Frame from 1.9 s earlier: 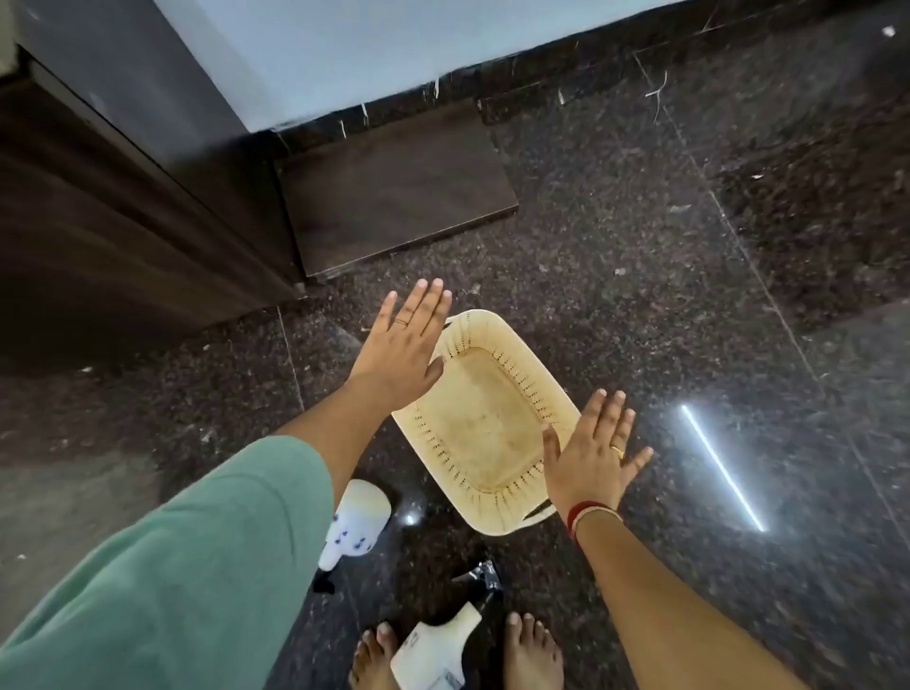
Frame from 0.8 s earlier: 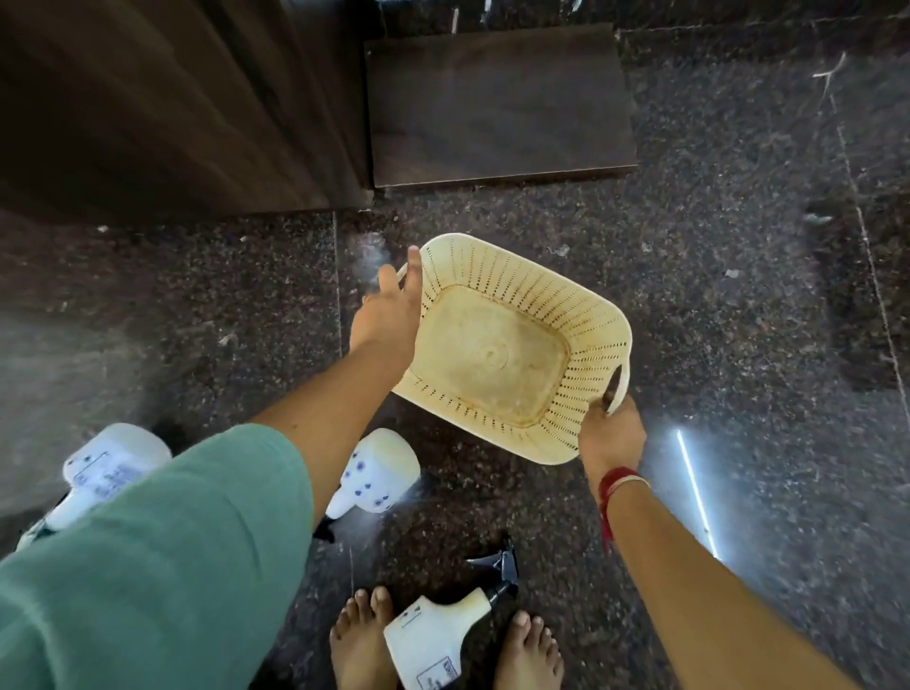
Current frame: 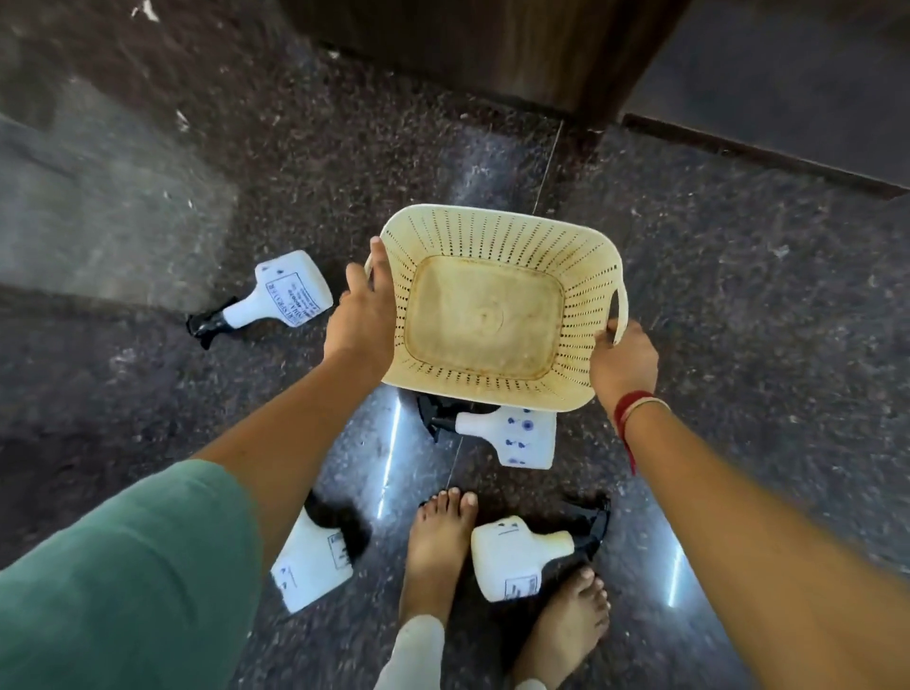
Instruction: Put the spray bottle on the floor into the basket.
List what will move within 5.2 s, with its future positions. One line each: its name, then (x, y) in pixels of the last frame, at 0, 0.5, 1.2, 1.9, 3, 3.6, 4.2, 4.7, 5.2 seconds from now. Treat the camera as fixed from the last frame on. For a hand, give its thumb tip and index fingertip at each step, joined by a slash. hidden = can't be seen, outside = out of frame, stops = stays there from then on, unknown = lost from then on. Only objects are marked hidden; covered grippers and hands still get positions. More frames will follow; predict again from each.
cream plastic basket: (495, 309) (485, 346) stops
white spray bottle with blue flowers: (509, 434) (509, 434) (509, 434) (386, 494) (443, 363) (438, 360) stops
white spray bottle with black trigger: (520, 555) (520, 555) (520, 555) (520, 555) (520, 555) (520, 555) (528, 549) (569, 372) (490, 309)
left hand: (364, 323)/(367, 240) (361, 355)/(362, 275) (487, 381)/(493, 316) (343, 349)/(296, 286) (439, 351)/(425, 339) (426, 371)/(418, 339) (430, 369)/(417, 340) (428, 366)/(424, 350) (435, 367)/(425, 362)
right hand: (605, 330)/(607, 327) (595, 371)/(596, 373) (503, 506)/(501, 457) (397, 546)/(395, 460) (564, 498)/(586, 475) (558, 533)/(558, 562) (539, 516)/(563, 519) (587, 356)/(618, 330) (503, 324)/(495, 291)

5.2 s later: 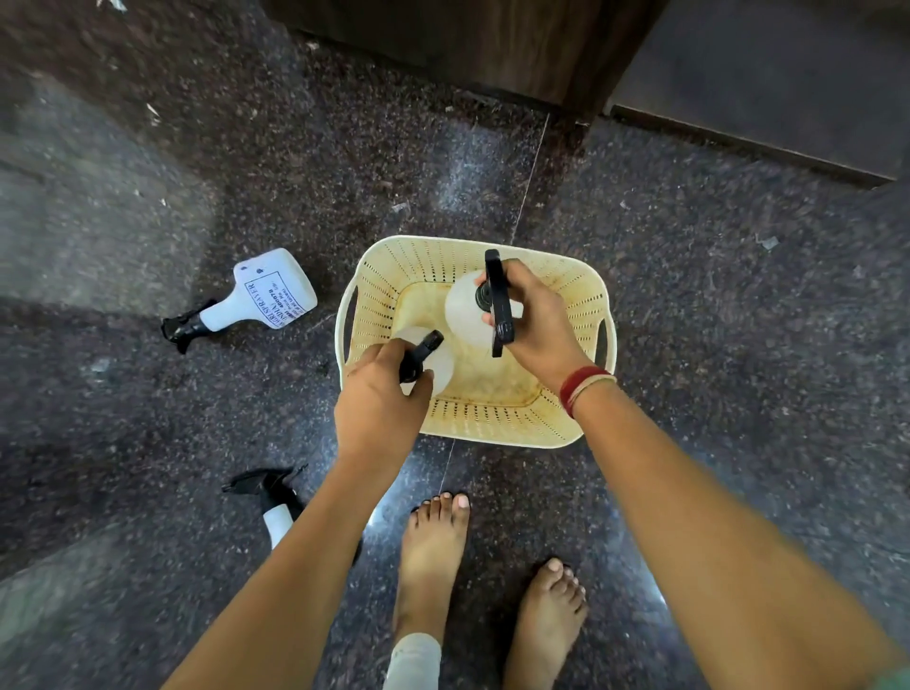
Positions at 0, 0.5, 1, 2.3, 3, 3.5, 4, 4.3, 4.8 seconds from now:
white spray bottle with blue flowers: (425, 361) (423, 366) (426, 355) (416, 361) (401, 371) stops
white spray bottle with black trigger: (481, 306) (474, 309) (454, 309) (453, 303) stops
white spray bottle with black trigger: (280, 524) (280, 524) (280, 524) (280, 524) (280, 524) (280, 524) (242, 596) (186, 615) (9, 532)
left hand: (425, 367)/(414, 361) (420, 362)/(408, 360) (416, 355)/(413, 343) (409, 362)/(403, 355) (310, 505)/(250, 482) (315, 488)/(232, 482) (287, 510)/(275, 518) (246, 505)/(237, 515) (227, 404)/(191, 365)
right hand: (494, 321)/(486, 287) (498, 320)/(480, 286) (459, 282)/(474, 283) (480, 281)/(457, 297) (404, 437)/(384, 389) (338, 507)/(293, 458) (321, 514)/(277, 474) (264, 496)/(228, 453) (113, 426)/(128, 346)

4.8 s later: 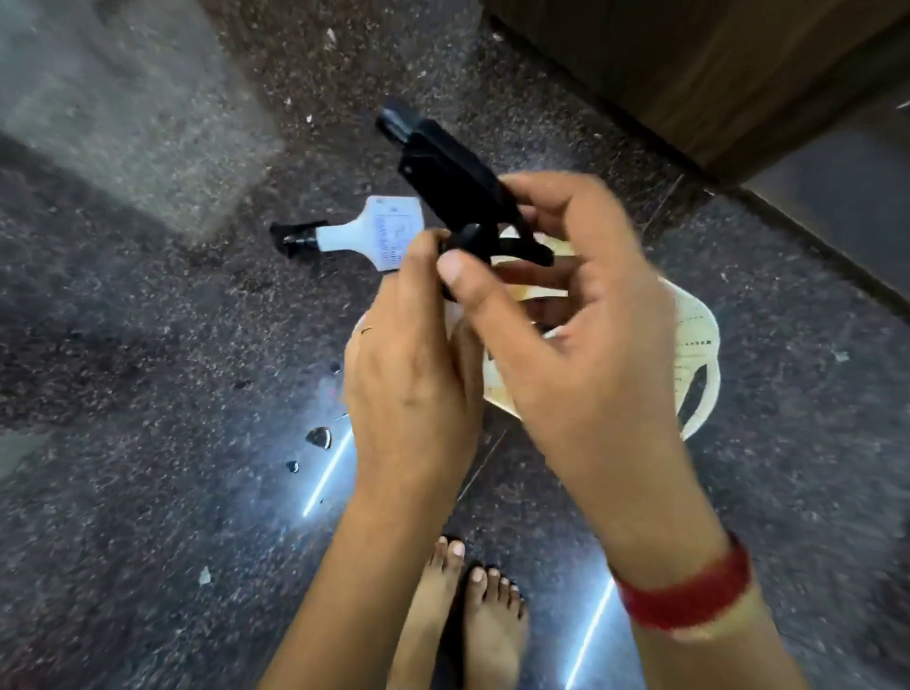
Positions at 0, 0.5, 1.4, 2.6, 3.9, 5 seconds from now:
white spray bottle with black trigger: (455, 277) (780, 354) (578, 393) (555, 410) stops
white spray bottle with blue label: (378, 233) (378, 233) (378, 233) (378, 233) (393, 179) (781, 338)
left hand: (468, 286)/(436, 240) (789, 382)/(764, 316) (582, 418)/(607, 395) (481, 242)/(452, 170) (347, 155)/(356, 118) (858, 318)/(850, 295)
right hand: (444, 247)/(487, 179) (847, 306)/(847, 298) (611, 390)/(614, 401) (489, 252)/(521, 179) (386, 189)/(397, 159) (760, 328)/(773, 313)

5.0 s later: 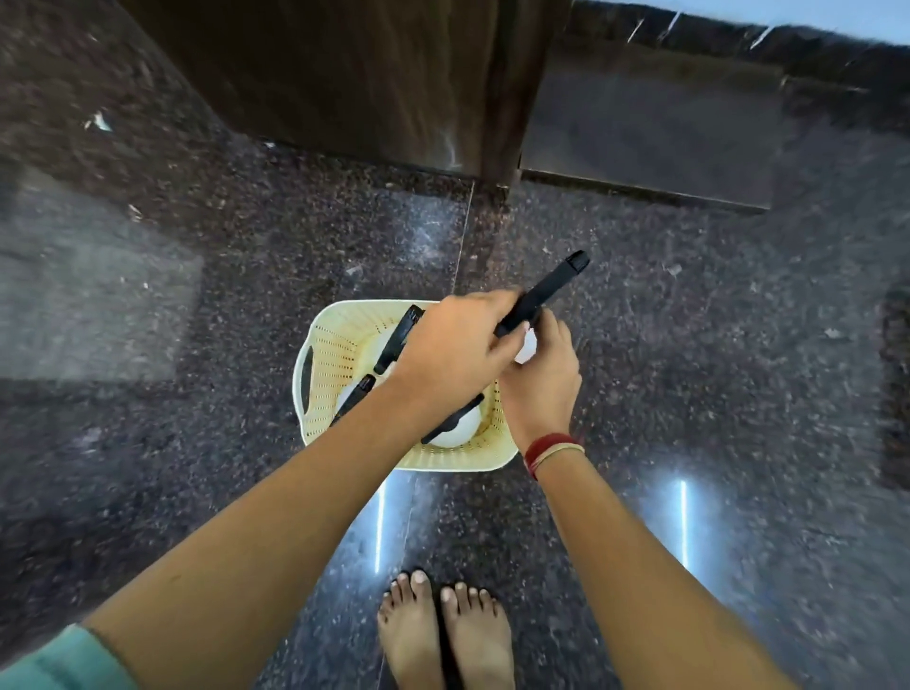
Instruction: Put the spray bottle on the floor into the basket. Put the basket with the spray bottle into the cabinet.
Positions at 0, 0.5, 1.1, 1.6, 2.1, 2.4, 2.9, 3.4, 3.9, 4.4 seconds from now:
white spray bottle with black trigger: (455, 423) (455, 423) (455, 423) (442, 410) (440, 409) (443, 412) (431, 416) stops
white spray bottle with blue label: (518, 336) (488, 356) (472, 351) (462, 358) (460, 360) (458, 363) (456, 361) (456, 361) (434, 365) hidden
left hand: (526, 318)/(528, 294) (494, 346)/(491, 339) (479, 367)/(462, 341) (441, 405)/(426, 416) (441, 404)/(425, 417) (424, 459)/(411, 398) (391, 345)/(387, 332) (398, 338)/(379, 345) (404, 338)/(375, 344) (331, 368)/(260, 324)
right hand: (503, 333)/(512, 314) (522, 290)/(518, 320) (490, 330)/(502, 336) (468, 331)/(481, 333) (468, 340)/(478, 340) (449, 330)/(493, 330) (418, 399)/(480, 375) (455, 336)/(488, 372) (468, 324)/(484, 360) (512, 354)/(587, 332)

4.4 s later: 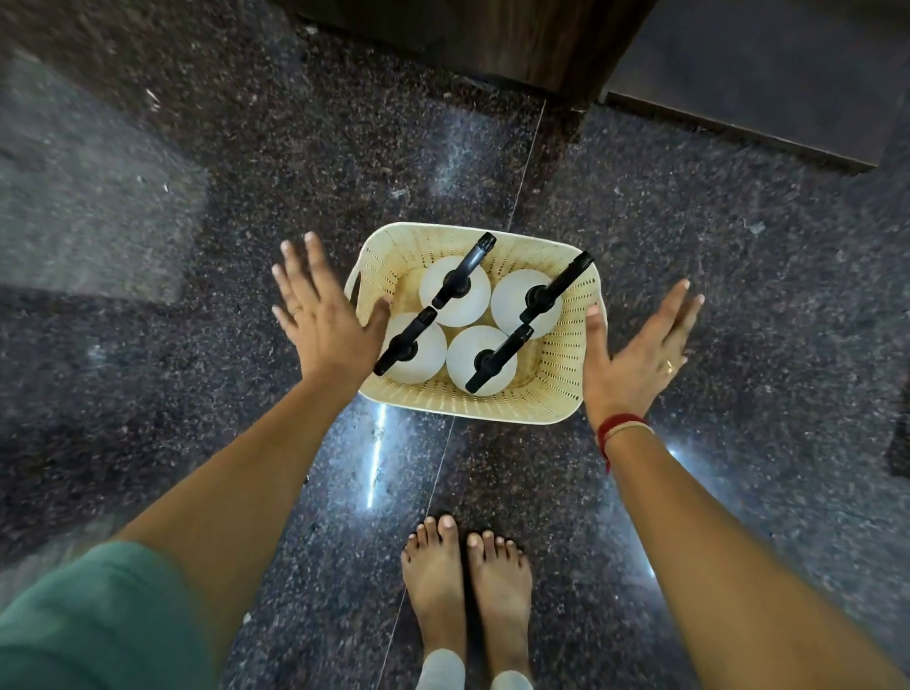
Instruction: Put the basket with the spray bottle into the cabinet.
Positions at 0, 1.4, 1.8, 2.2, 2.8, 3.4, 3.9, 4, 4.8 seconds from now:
cream plastic basket: (475, 324) (485, 319) (597, 282) hidden hidden outside outside outside outside
dark wooden cabinet door: (462, 40) (462, 40) (462, 40) (462, 40) (462, 40) (462, 40) (462, 40) (462, 40) outside
left hand: (383, 299)/(309, 239) (363, 332)/(362, 330) (394, 254)/(386, 250) unknown
right hand: (594, 301)/(682, 284) (577, 386)/(566, 357) (727, 416)/(716, 364) unknown

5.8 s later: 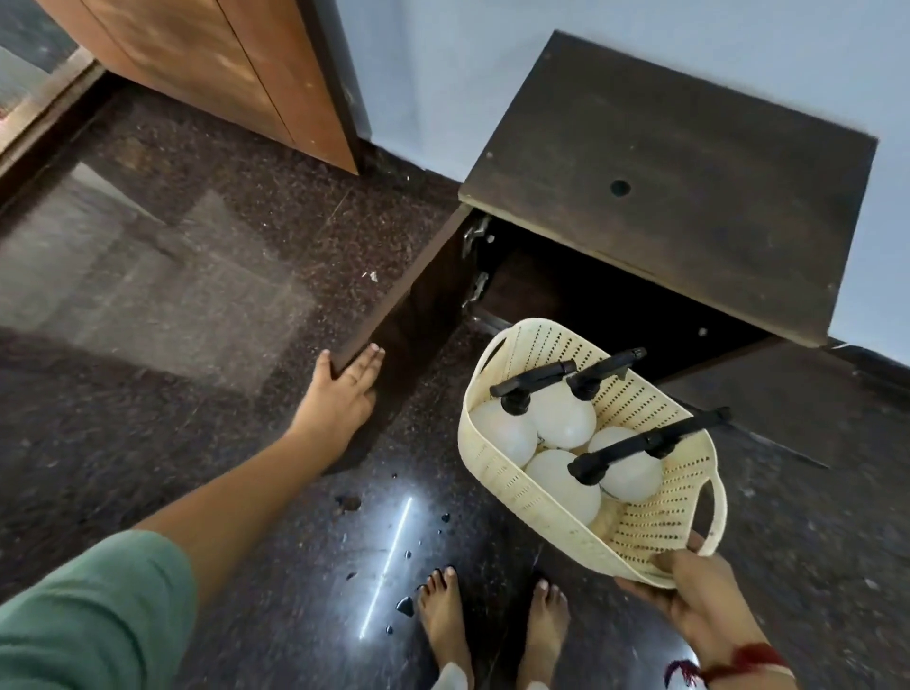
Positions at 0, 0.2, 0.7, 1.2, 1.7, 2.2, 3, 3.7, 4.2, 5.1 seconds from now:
cream plastic basket: (587, 454) (567, 429) (563, 391) (564, 349) (569, 329) (579, 304) (592, 272) (582, 281) stops
dark wooden cabinet door: (391, 349) (376, 342) (368, 350) (368, 350) (368, 350) (368, 350) (368, 350) (368, 350) (368, 350) (373, 410)
left hand: (353, 404)/(374, 380) (333, 385)/(351, 368) (455, 348)/(459, 353) (485, 330)/(487, 333) (496, 311)/(495, 309) (507, 301)/(501, 296) (523, 267)/(518, 260) (518, 295)/(505, 277) (410, 321)/(412, 256) (339, 405)/(323, 439)
right hand: (648, 564)/(646, 525) (625, 528)/(624, 493) (626, 472)/(622, 452) (611, 407)/(606, 397) (611, 381)/(610, 375) (619, 352)/(618, 341) (604, 310)/(611, 311) (593, 309)/(623, 304) (438, 336)/(439, 274) (337, 376)/(364, 359)

